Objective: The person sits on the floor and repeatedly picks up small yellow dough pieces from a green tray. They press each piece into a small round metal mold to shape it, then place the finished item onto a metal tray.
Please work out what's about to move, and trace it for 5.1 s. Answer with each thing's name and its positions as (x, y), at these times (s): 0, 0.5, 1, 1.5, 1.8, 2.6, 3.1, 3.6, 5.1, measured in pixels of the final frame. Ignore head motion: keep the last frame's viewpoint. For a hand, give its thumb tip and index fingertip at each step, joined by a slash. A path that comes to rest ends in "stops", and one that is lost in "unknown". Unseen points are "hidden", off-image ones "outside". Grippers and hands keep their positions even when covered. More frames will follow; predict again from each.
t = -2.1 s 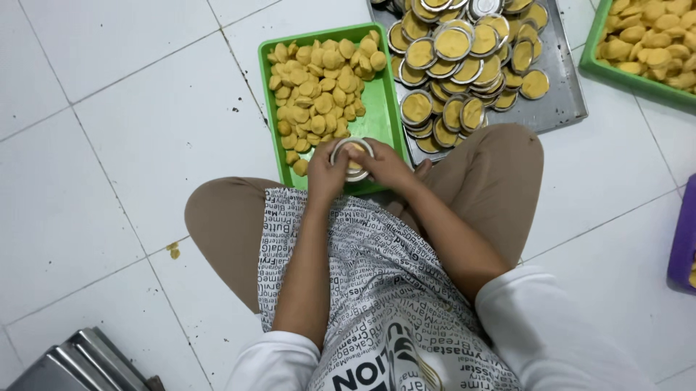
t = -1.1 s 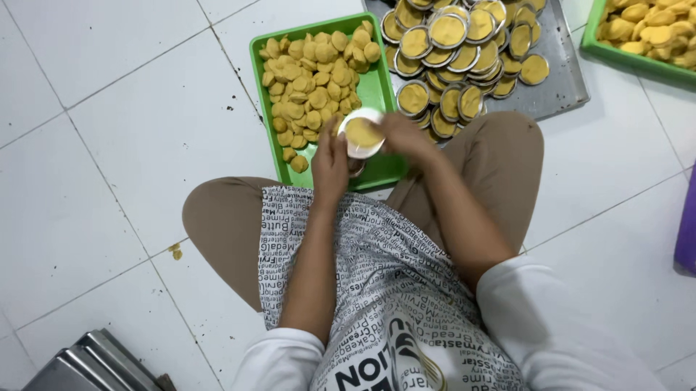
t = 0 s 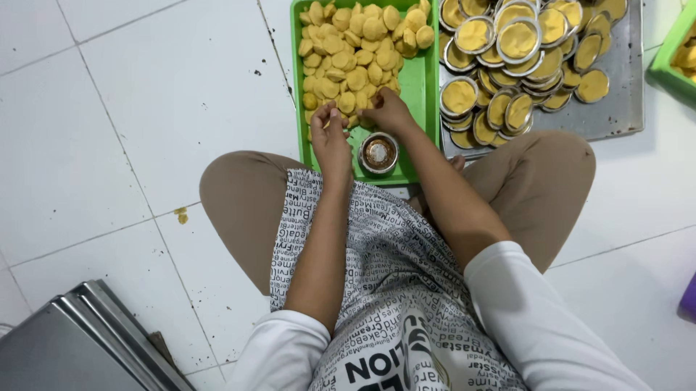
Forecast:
round metal mold: (378, 153) (378, 153) (378, 153) (383, 156) (384, 155) (386, 138) (398, 140) (537, 50) (537, 50)
handful of yellow dough pieces: hidden (352, 113) (411, 84) (428, 119) (419, 137) stops
left hand: (332, 113)/(335, 107) (331, 113)/(335, 106) (371, 131)/(376, 119) (373, 141)/(369, 138) (375, 139)/(367, 138) (379, 126)/(381, 121) (405, 141)/(392, 110) (372, 141)/(376, 129) (372, 143)/(366, 142)
right hand: (359, 113)/(372, 105) (342, 121)/(358, 107) (426, 58)/(404, 65) (423, 121)/(439, 97) (423, 116)/(434, 100) (387, 135)/(383, 131) (405, 116)/(397, 130) (489, 79)/(488, 71) (383, 146)/(387, 141)

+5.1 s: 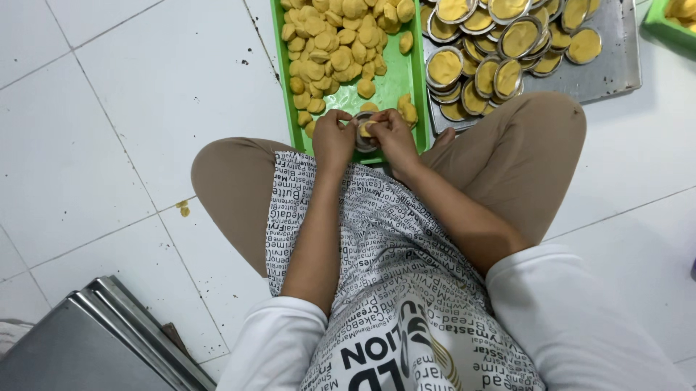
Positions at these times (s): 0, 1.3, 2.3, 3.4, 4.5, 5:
round metal mold: (367, 130) (370, 117) (510, 20) stops
round metal mold: hidden hidden (367, 133) (373, 119) (382, 123) (392, 125)
handful of yellow dough pieces: (407, 110) hidden hidden (393, 115) (402, 144) (419, 146)
left hand: (356, 122)/(350, 121) (362, 103)/(363, 98) (358, 120)/(362, 108) (366, 118)/(362, 122) (386, 122)/(378, 101) (382, 114)/(387, 101)
right hand: (368, 125)/(372, 120) (376, 103)/(369, 103) (389, 119)/(388, 99) (382, 123)/(395, 101) (393, 104)/(383, 122) (396, 108)/(397, 115)

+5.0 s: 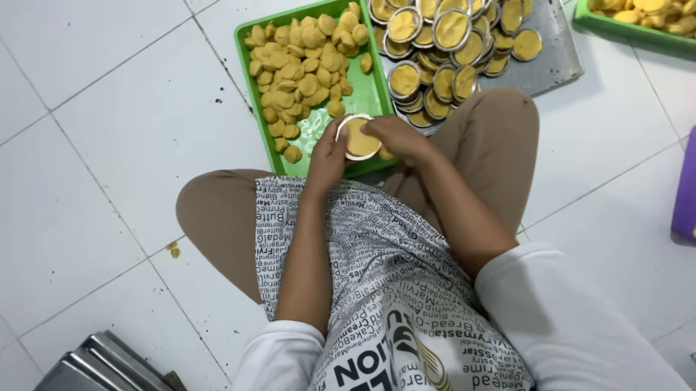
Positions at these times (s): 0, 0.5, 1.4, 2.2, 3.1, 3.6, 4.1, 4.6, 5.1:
round metal mold: (359, 137) (452, 9) (452, 9) hidden hidden hidden hidden hidden hidden
round metal mold: hidden (341, 146) (338, 125) (350, 130) (372, 122) (430, 20) stops
round metal mold: hidden hidden hidden hidden hidden (341, 147) (339, 146) (336, 146) (332, 122)
handful of yellow dough pieces: (386, 152) (409, 79) (354, 128) (369, 152) (398, 137) (383, 92) (350, 136) (349, 137) (346, 126)
left hand: (347, 128)/(351, 116) (326, 137)/(328, 132) (338, 123)/(324, 121) (343, 124)/(341, 103) (352, 127)/(357, 115) (327, 136)/(326, 131) (325, 138)/(322, 136) (324, 138)/(320, 138) (335, 128)/(327, 124)
right hand: (359, 121)/(363, 127) (410, 69)/(420, 69) (347, 141)/(346, 108) (349, 118)/(349, 125) (375, 108)/(378, 115) (381, 100)/(385, 85) (350, 140)/(352, 132) (350, 147)/(350, 129) (340, 134)/(345, 117)

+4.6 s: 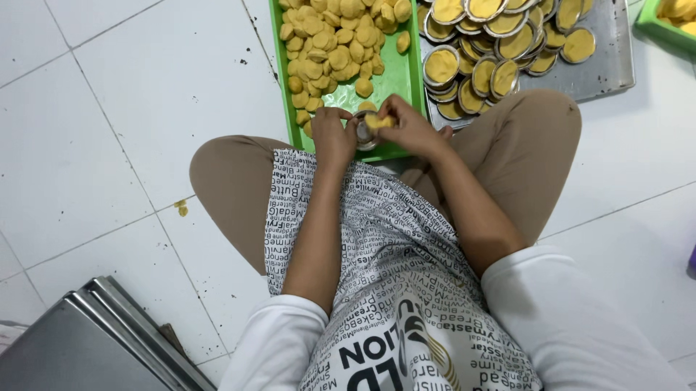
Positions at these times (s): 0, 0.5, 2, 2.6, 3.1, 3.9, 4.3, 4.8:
round metal mold: (364, 129) (366, 104) (466, 25) (487, 10) stops
round metal mold: hidden hidden (370, 130) (365, 125) (368, 109) (374, 107) (384, 116) (430, 42)
handful of yellow dough pieces: (380, 122) (379, 110) (451, 80) (387, 101) (373, 102) hidden hidden hidden
left hand: (352, 119)/(348, 118) (367, 111)/(359, 105) (359, 116)/(360, 101) (351, 119)/(347, 115) (359, 105)/(353, 111) (365, 100)/(363, 89) (382, 108)/(383, 91) (365, 96)/(364, 79)
right hand: (378, 132)/(382, 114) (371, 117)/(380, 100) (468, 48)/(452, 50) (381, 110)/(385, 88) (372, 114)/(376, 89) (377, 107)/(378, 101) (386, 94)/(381, 104) (449, 33)/(443, 49)

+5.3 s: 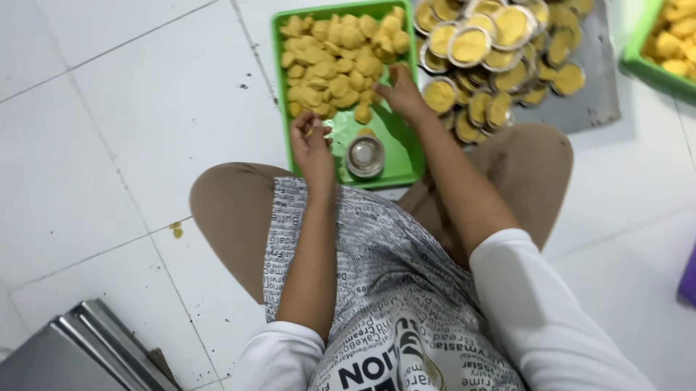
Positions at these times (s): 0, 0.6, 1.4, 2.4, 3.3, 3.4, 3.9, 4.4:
round metal mold: (365, 155) (365, 155) (366, 155) (374, 131) (369, 134) (370, 134) (378, 144) (503, 29)
handful of yellow dough pieces: hidden (352, 113) (403, 96) hidden (384, 163) (389, 161) (404, 161) (437, 104)
left hand: (315, 122)/(311, 114) (314, 119)/(311, 112) (355, 143)/(358, 136) (361, 126)/(366, 120) (355, 127)/(358, 108) (360, 127)/(363, 113) (378, 134)/(383, 116) (355, 144)/(362, 134)
right hand: (374, 84)/(387, 71) (345, 123)/(355, 106) (406, 104)/(411, 82) (369, 120)/(368, 126) (372, 140)/(368, 125) (380, 133)/(370, 121) (381, 125)/(378, 128) (448, 88)/(456, 85)

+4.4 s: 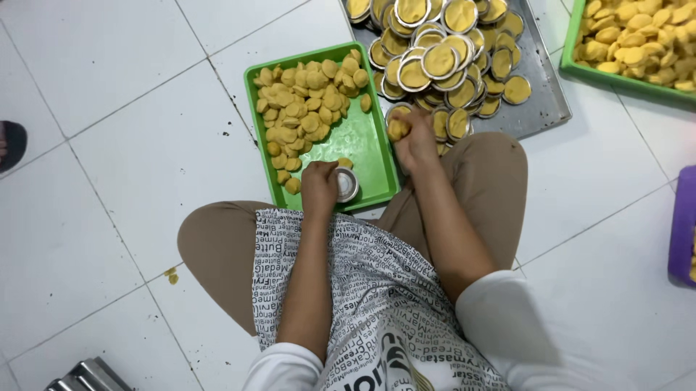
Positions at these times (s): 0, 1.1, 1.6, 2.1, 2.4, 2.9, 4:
round metal mold: (343, 184) (339, 158) (341, 157) (354, 169) (388, 95) (427, 57) (427, 57)
round metal mold: hidden hidden hidden hidden (347, 183) (341, 180) (345, 163)
handful of yellow dough pieces: (398, 128) hidden (359, 182) (389, 146) (406, 124) (370, 136) hidden
left hand: (331, 173)/(336, 164) (342, 160)/(331, 149) (343, 157)/(327, 144) (347, 164)/(350, 145) (340, 160)/(342, 147) (328, 172)/(324, 170) (339, 159)/(334, 144)
right hand: (405, 113)/(412, 110) (343, 153)/(345, 161) (350, 145)/(343, 156) (353, 148)/(354, 159) (401, 92)/(396, 95) (360, 149)/(368, 130) (340, 151)/(339, 154)

